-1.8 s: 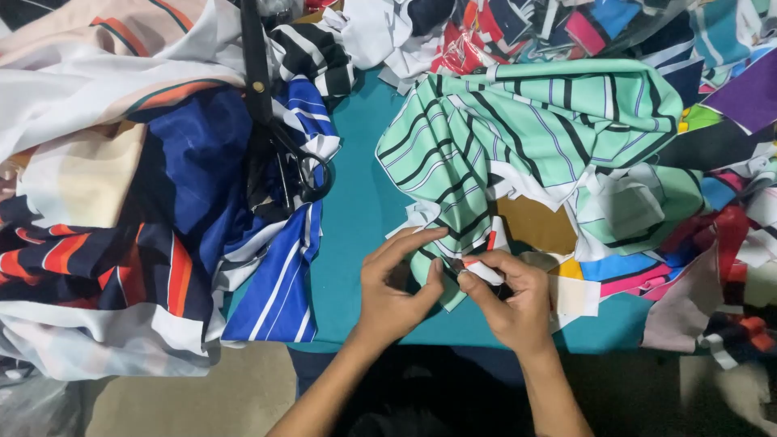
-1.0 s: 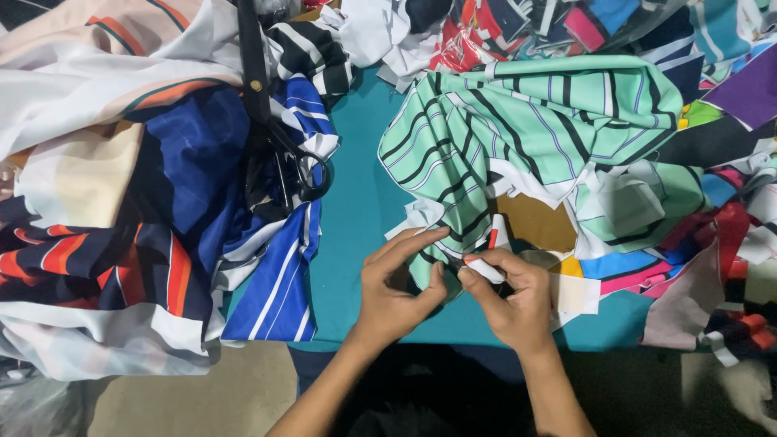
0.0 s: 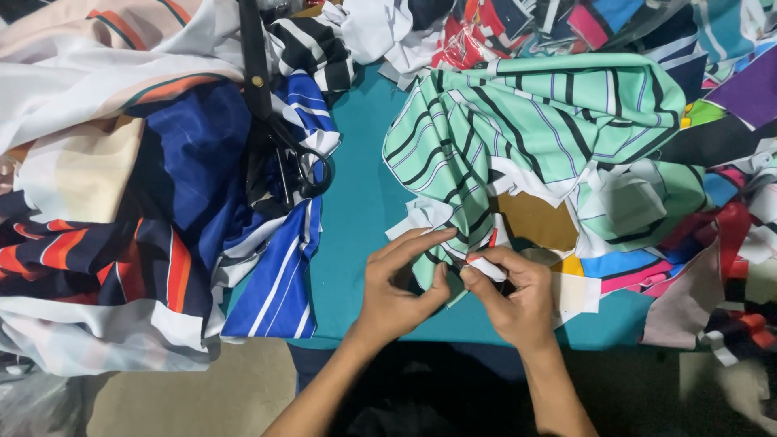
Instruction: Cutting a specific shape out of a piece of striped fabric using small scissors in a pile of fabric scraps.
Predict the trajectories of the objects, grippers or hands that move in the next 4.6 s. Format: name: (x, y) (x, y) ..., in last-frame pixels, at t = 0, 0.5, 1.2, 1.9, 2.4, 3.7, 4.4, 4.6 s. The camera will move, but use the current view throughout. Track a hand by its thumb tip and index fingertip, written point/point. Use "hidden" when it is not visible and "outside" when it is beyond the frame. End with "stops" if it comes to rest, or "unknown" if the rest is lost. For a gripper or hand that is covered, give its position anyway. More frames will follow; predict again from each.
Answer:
left hand: (441, 263)/(453, 229) (442, 262)/(457, 230) (447, 269)/(460, 235) (448, 269)/(461, 235) (447, 261)/(446, 214) (452, 261)/(454, 230) stops

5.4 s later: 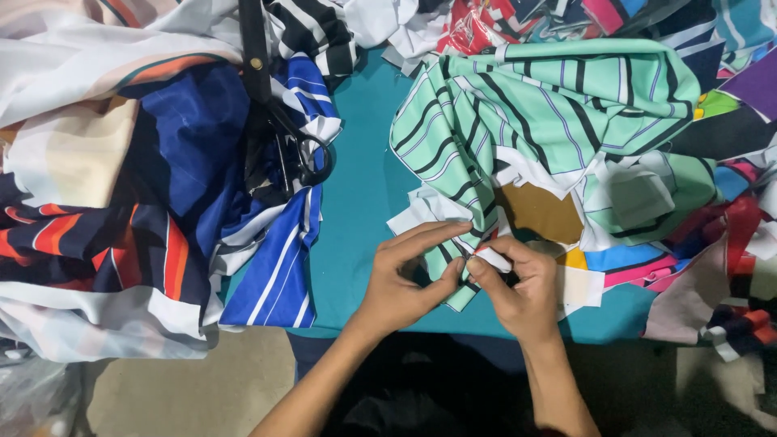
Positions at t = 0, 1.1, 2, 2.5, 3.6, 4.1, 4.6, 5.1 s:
left hand: (463, 258)/(469, 224) (465, 266)/(471, 224) (462, 262)/(466, 214) (457, 249)/(458, 212) (456, 241)/(456, 235) stops

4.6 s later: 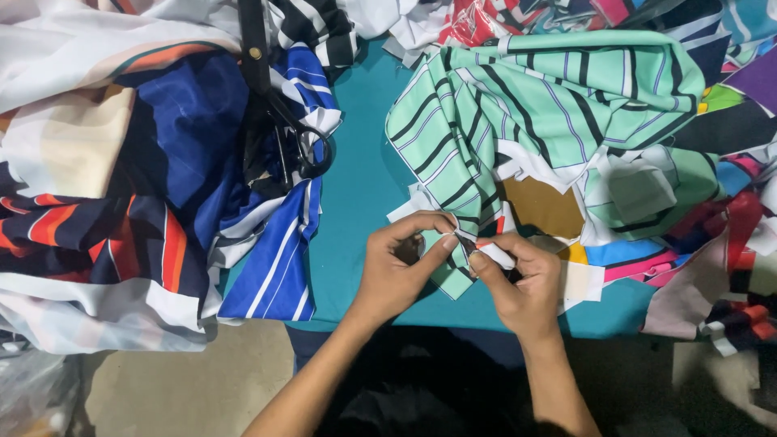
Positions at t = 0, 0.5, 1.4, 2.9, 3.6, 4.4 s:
small snips with cloth-wrapped handle: (493, 254) (495, 255) (500, 260) (469, 264) stops
left hand: (457, 234)/(457, 229) (461, 239)/(461, 232) (467, 248)/(474, 223) (448, 229)/(456, 227) stops
right hand: (472, 252)/(474, 248) (473, 255)/(475, 251) (481, 261)/(479, 259) (474, 249)/(456, 261) (471, 249)/(458, 263) (471, 249)/(452, 257)

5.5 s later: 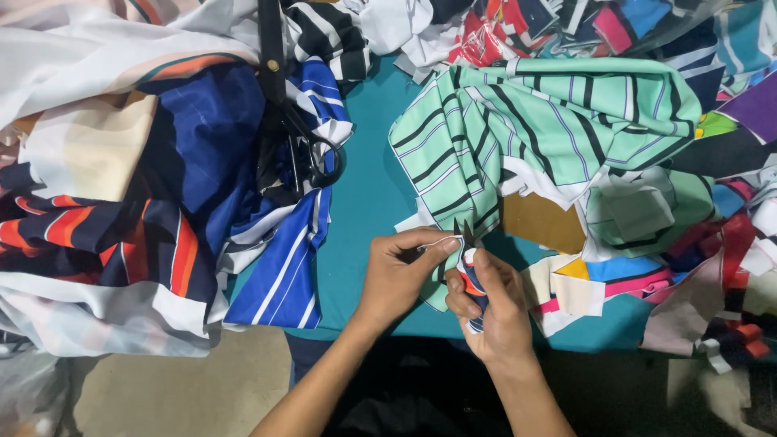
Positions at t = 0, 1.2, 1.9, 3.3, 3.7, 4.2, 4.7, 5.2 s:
mint green striped fabric: (534, 137) (534, 137) (532, 137) (535, 138) (553, 128) (559, 136) (551, 136) (532, 137)
small snips with cloth-wrapped handle: (470, 269) (463, 274) (463, 272) (482, 188) (482, 188) (482, 188) (474, 194) (556, 204)
small mint green fabric offcut: hidden hidden hidden (453, 272) (514, 249) hidden hidden hidden
left hand: (455, 242)/(460, 244) (445, 235)/(450, 232) (447, 238)/(453, 236) (452, 287)/(452, 265) (497, 267)/(521, 238) (464, 252)/(459, 212) (448, 247)/(446, 242) (326, 185)/(333, 170)
right hand: (479, 256)/(457, 264) (469, 262)/(455, 261) (472, 259)/(450, 251) (483, 231)/(486, 195) (491, 258)/(468, 230) (657, 166)/outside (467, 224)/(483, 181) (518, 208)/(546, 191)

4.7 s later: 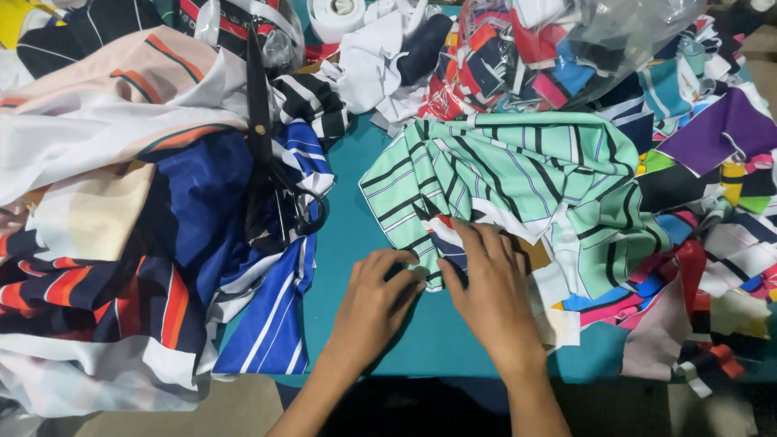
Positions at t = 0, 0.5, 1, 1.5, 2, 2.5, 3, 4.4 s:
mint green striped fabric: (504, 182) (490, 182) (494, 180) (482, 195) (480, 200) (479, 204) (480, 205) (479, 212)
small snips with cloth-wrapped handle: (446, 234) (520, 240) (569, 232) (474, 266) (453, 271) (476, 263) (475, 264) (478, 270)
left hand: (425, 285)/(422, 280) (309, 233)/(314, 219) (336, 222)/(354, 208) (403, 247)/(402, 236) (400, 214)/(390, 246) (427, 249)/(412, 206) (430, 268)/(414, 187) (433, 302)/(418, 303)
right hand: (442, 263)/(454, 222) (486, 245)/(511, 229) (544, 219)/(537, 236) (453, 263)/(458, 247) (439, 267)/(439, 258) (465, 261)/(466, 266) (459, 259)/(466, 265) (459, 265)/(471, 285)

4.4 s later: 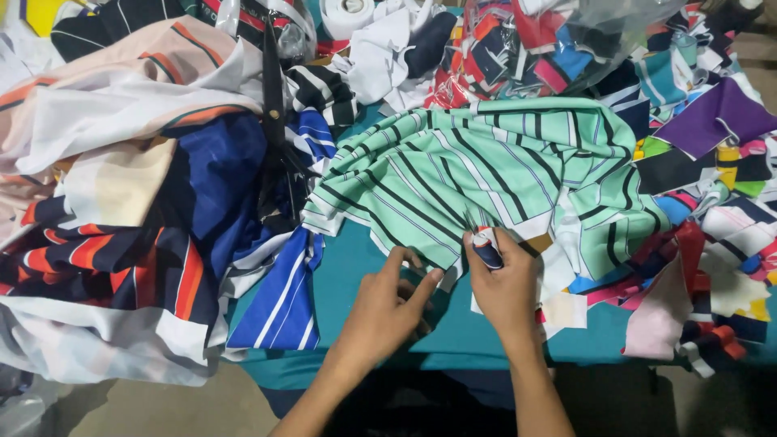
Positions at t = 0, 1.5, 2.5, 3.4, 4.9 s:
mint green striped fabric: (486, 182) (481, 184) (487, 173) (540, 149) (513, 157)
small snips with cloth-wrapped handle: (484, 244) (485, 265) (472, 246) (485, 115) (451, 160)
left hand: (441, 273)/(426, 276) (411, 262)/(417, 269) (406, 244)/(406, 212) (416, 103)/(423, 64) (412, 151)/(414, 136)
right hand: (466, 239)/(477, 259) (455, 255)/(462, 251) (448, 244)/(441, 231) (491, 112)/(462, 119) (444, 148)/(438, 178)

